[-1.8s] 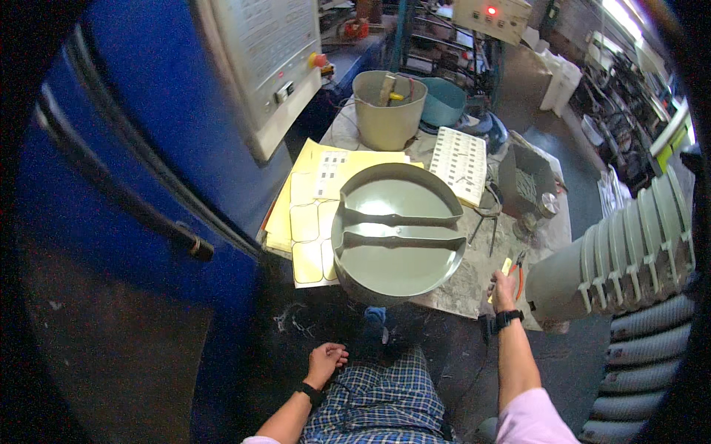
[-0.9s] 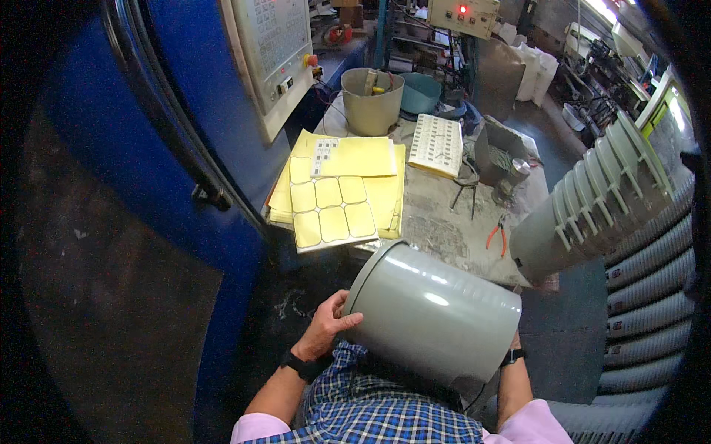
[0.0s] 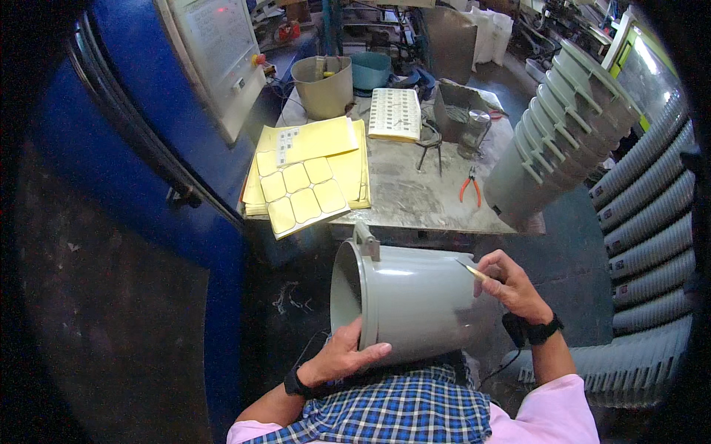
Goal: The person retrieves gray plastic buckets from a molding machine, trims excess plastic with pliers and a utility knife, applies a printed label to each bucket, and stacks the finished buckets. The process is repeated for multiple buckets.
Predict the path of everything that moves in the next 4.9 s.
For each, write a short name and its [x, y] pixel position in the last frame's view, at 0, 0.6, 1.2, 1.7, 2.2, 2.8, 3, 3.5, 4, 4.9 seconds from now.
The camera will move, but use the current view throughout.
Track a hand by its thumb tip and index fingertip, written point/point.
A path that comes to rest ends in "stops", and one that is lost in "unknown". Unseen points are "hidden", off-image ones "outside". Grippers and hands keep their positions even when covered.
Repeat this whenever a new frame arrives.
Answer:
gray plastic bucket: [411, 302] [412, 306] [427, 306] [351, 283] [363, 284] [362, 285] [363, 285] [364, 283] [364, 282] [406, 312]
yellow utility knife: [475, 272] [436, 290] [475, 212] [476, 294] [468, 304] [515, 251] [518, 255] [504, 258] [503, 248] [498, 258]
left hand: [386, 348]/[382, 322] [403, 360]/[397, 351] [407, 373]/[407, 363] [379, 342]/[390, 333] [387, 347]/[397, 338] [391, 345]/[399, 337] [389, 346]/[398, 338] [392, 347]/[402, 338] [388, 344]/[400, 335] [355, 378]/[355, 343]
right hand: [482, 279]/[479, 268] [443, 306]/[448, 284] [480, 218]/[479, 214] [482, 304]/[488, 295] [479, 311]/[485, 303] [478, 283]/[478, 280] [480, 288]/[480, 283] [478, 297]/[479, 294] [480, 287]/[477, 282] [491, 256]/[476, 263]

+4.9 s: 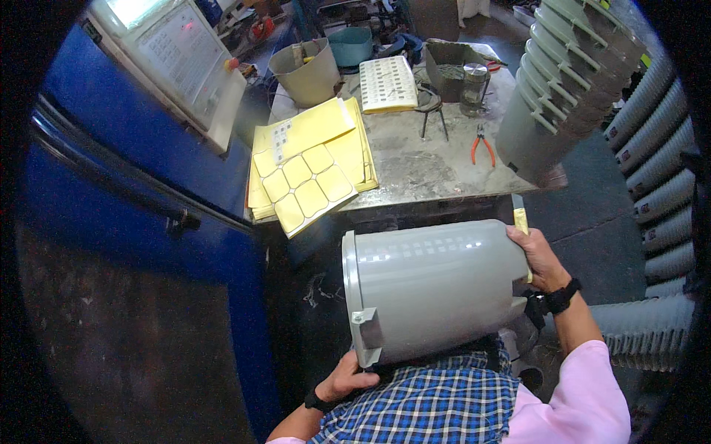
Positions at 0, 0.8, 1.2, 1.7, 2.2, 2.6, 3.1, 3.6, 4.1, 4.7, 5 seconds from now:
gray plastic bucket: [433, 291] [430, 279] [436, 272] [423, 253] [425, 245] [417, 230] [422, 237] [441, 246] [448, 236] [432, 192] [411, 155]
yellow utility knife: [521, 224] [530, 243] [530, 239] [543, 241] [396, 221] [406, 195] [493, 210] [511, 222] [528, 222] [489, 196] [473, 152]
left hand: [380, 377]/[380, 336] [356, 316]/[368, 290] [370, 291]/[382, 275] [356, 250]/[377, 234] [372, 231]/[388, 218] [373, 226]/[390, 218] [373, 218]/[391, 215] [363, 266]/[365, 261] [420, 271]/[408, 256] [392, 223]/[382, 213] [386, 214]/[372, 197]
right hand: [513, 223]/[499, 233] [522, 249]/[515, 256] [524, 245]/[517, 256] [527, 243]/[524, 236] [432, 228]/[391, 205] [442, 212]/[410, 184] [502, 229]/[490, 216] [508, 230]/[501, 220] [521, 226]/[512, 216] [485, 181]/[475, 193] [469, 155]/[460, 162]

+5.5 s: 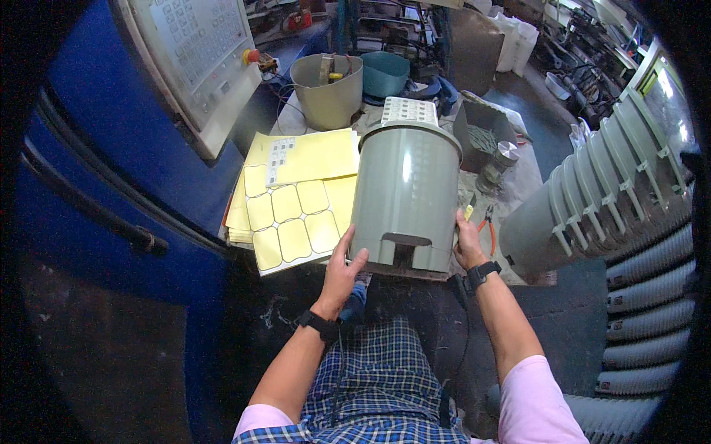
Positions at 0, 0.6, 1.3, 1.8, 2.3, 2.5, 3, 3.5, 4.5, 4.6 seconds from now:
yellow utility knife: [468, 212] [472, 208] [471, 234] [469, 240] stops
yellow sheet with small white stickers: [311, 158] [311, 158] [311, 158] [289, 166] [320, 307] [391, 401] [377, 406] [381, 394] [365, 392] [366, 389]
small white sticker: hidden hidden hidden hidden hidden hidden [386, 374] [373, 375] [365, 378] [365, 372]
left hand: [366, 249]/[352, 228] [376, 248]/[360, 226] [317, 184]/[313, 181] [266, 177]/[263, 176] [264, 375]/[264, 371] [312, 414]/[306, 404] [371, 420]/[376, 389] [368, 404]/[367, 369] [367, 388]/[360, 381] [368, 387]/[361, 379]
right hand: [458, 208]/[445, 211] [464, 203]/[453, 212] [469, 258]/[475, 247] [476, 295]/[478, 288] [421, 349]/[442, 301] [409, 367]/[424, 319] [391, 391]/[398, 348] [390, 390]/[394, 392] [385, 386]/[385, 377] [384, 381]/[383, 372]

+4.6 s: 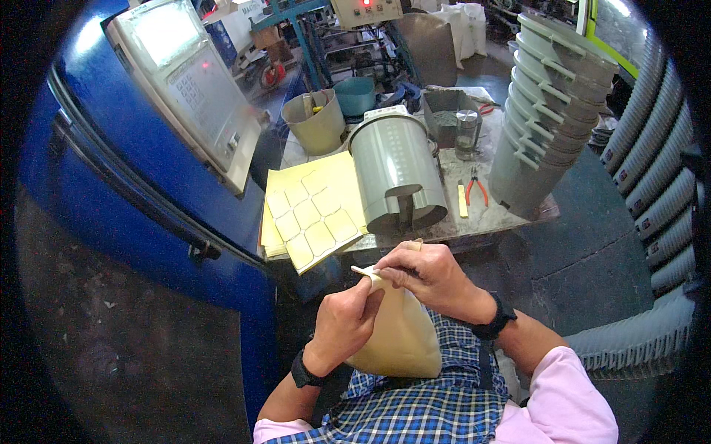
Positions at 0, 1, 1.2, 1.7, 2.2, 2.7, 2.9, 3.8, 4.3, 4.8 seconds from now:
yellow sheet with small white stickers: [396, 327] [319, 180] stops
yellow sheet with large label outlines: [310, 219] [310, 219] [310, 219] [310, 219] [322, 238] [332, 261] [335, 269] [328, 309] [352, 301] [287, 291]
brown printed label: hidden hidden hidden hidden hidden hidden hidden [324, 307] [349, 323] [313, 287]
left hand: [381, 296]/[374, 289] [374, 232]/[358, 201] [373, 216]/[381, 193] [318, 258]/[299, 248] [321, 293]/[319, 292] [314, 281]/[317, 275] [310, 277]/[314, 271] [257, 333]/[278, 313] [308, 326]/[311, 300] [309, 329]/[309, 313]
right hand: [385, 274]/[384, 270] [429, 238]/[427, 232] [429, 225]/[428, 217] [442, 244]/[441, 237] [399, 275]/[400, 273] [382, 287]/[380, 285] [391, 298]/[389, 294] [403, 272]/[412, 267] [395, 228]/[386, 225] [375, 285]/[371, 272]

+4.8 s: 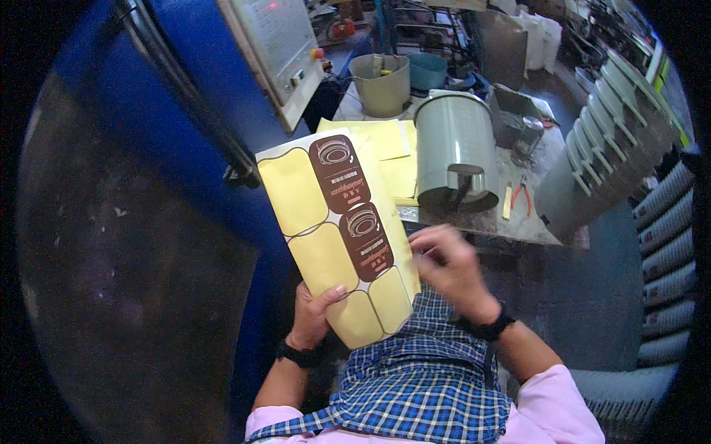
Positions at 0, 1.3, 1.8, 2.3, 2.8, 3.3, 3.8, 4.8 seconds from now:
gray plastic bucket: [455, 153] [455, 153] [455, 153] [455, 153] [455, 153] [461, 145] [457, 137] [453, 144]
yellow sheet with large label outlines: [337, 239] [340, 165] [352, 160] stops
brown printed label: [367, 241] [446, 179] [463, 175] [467, 139] [463, 137] [464, 137] [461, 130] [461, 140]
left hand: [343, 286]/[345, 269] [356, 170]/[347, 158] [451, 162]/[448, 159] [455, 124]/[448, 124] [453, 123]/[445, 124] [456, 157]/[431, 132] [227, 155]/[203, 151] [317, 251]/[317, 249]
right hand: [426, 256]/[427, 242] [477, 191]/[473, 179] [482, 197]/[482, 186] [473, 152]/[474, 166] [470, 151]/[471, 164] [470, 132]/[489, 143] [453, 208]/[451, 188] [457, 109]/[462, 92]

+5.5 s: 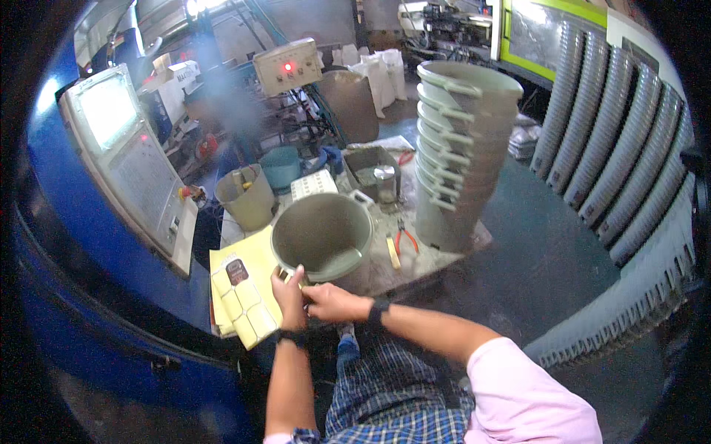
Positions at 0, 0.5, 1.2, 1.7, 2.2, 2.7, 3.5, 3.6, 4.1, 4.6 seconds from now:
gray plastic bucket: [322, 239] [355, 293] [343, 361] [343, 19] [474, 21] [474, 61] [471, 55] [469, 56] [445, 51] [443, 54]
left hand: [300, 264]/[285, 263] [296, 295]/[292, 276] [313, 309]/[319, 293] [172, 239]/[175, 233] [213, 189]/[218, 188] [373, 85]/[378, 90] [428, 45]/[430, 61] [424, 47]/[430, 63] stops
right hand: [311, 309]/[307, 300] [413, 267]/[415, 239] [393, 348]/[390, 329] [457, 56]/[446, 51] [536, 15]/[536, 22] [523, 58]/[521, 62] [526, 64]/[519, 67] [526, 68]/[525, 70] [506, 61]/[520, 76] [512, 56]/[518, 71]

